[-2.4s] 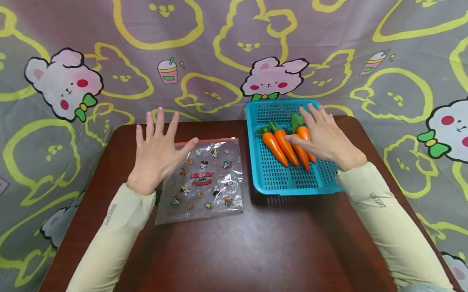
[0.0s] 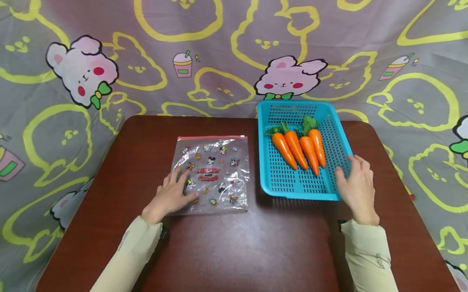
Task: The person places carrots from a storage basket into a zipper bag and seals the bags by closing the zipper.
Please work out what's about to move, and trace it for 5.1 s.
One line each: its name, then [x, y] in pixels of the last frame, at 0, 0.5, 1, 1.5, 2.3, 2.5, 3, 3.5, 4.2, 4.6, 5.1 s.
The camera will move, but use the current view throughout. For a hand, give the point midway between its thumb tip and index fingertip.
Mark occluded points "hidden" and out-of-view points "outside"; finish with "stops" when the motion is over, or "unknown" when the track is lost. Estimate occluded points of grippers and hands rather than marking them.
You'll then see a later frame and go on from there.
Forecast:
clear zipper bag with red seal and cartoon print: [210, 174] [212, 174] [216, 176] [217, 176] [216, 188] [217, 191] [218, 194] [220, 198] [221, 197] [216, 189] [214, 189]
left hand: [193, 182] [198, 184] [200, 183] [195, 157] [194, 160] [192, 158] [190, 164] [188, 168] [189, 158] [180, 154] [179, 158]

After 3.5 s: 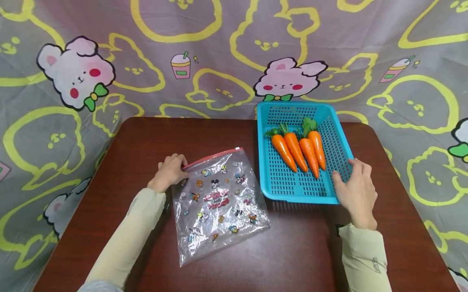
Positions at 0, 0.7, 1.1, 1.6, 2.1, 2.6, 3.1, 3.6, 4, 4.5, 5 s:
clear zipper bag with red seal and cartoon print: [219, 201] [220, 200] [215, 192] [212, 193] [210, 185] [213, 183] [221, 174] [227, 178] [233, 180] [234, 179] [239, 181]
left hand: [187, 171] [187, 160] [179, 157] [177, 160] [177, 157] [188, 157] [192, 145] [213, 153] [226, 162] [226, 160] [226, 167]
right hand: [345, 165] [345, 165] [344, 165] [344, 165] [341, 166] [335, 162] [306, 149] [258, 152] [240, 147] [237, 147] [241, 147]

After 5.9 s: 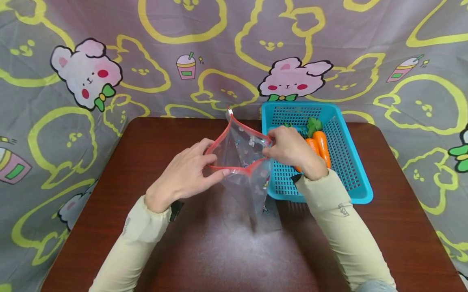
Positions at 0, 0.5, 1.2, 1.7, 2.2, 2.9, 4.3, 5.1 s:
left hand: [218, 173] [214, 169] [206, 153] [208, 153] [212, 151] [217, 147] [223, 150] [222, 151]
right hand: [269, 150] [275, 147] [274, 147] [275, 154] [273, 154] [271, 149] [283, 135] [280, 145]

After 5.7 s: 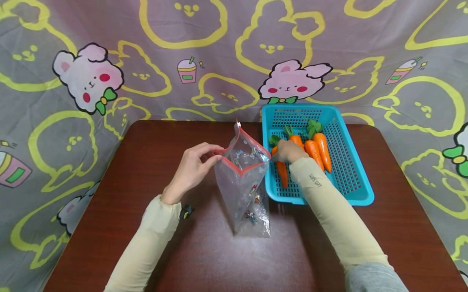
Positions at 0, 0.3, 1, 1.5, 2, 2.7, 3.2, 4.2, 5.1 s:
orange carrot with broad green leaves: [281, 166] [277, 169] [278, 169] [278, 161] [282, 157] [281, 151] [280, 145] [289, 131] [273, 126]
right hand: [276, 155] [275, 159] [276, 153] [277, 146] [281, 142] [280, 135] [282, 129] [296, 114] [287, 110]

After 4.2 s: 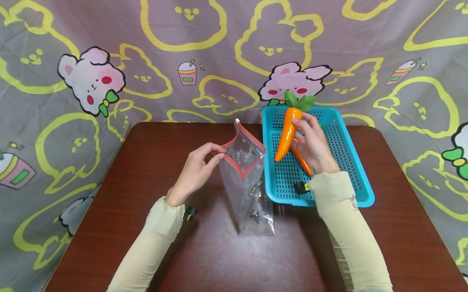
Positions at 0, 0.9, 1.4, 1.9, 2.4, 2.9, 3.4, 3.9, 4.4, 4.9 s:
orange carrot with broad green leaves: [288, 132] [272, 127] [263, 135] [256, 143] [255, 149] [235, 178] [236, 175] [246, 175] [246, 177] [241, 179]
right hand: [295, 115] [285, 111] [273, 118] [263, 128] [259, 134] [263, 135] [259, 140] [266, 133] [269, 137] [270, 149]

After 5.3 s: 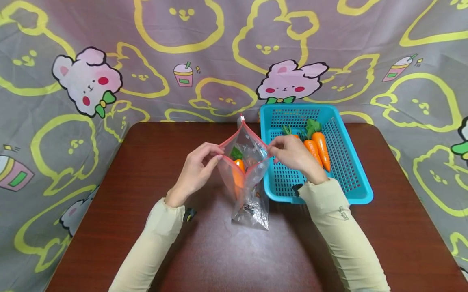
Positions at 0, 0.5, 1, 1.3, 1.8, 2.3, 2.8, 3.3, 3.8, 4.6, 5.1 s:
orange carrot with short green stem: [297, 139] [297, 139] [297, 139] [297, 139] [297, 139] [295, 152] [292, 147] [291, 147] [285, 162] [280, 164] [280, 163]
right hand: [267, 150] [266, 150] [270, 145] [279, 133] [291, 126] [292, 136] [290, 141] [290, 141] [282, 146] [277, 152] [278, 150]

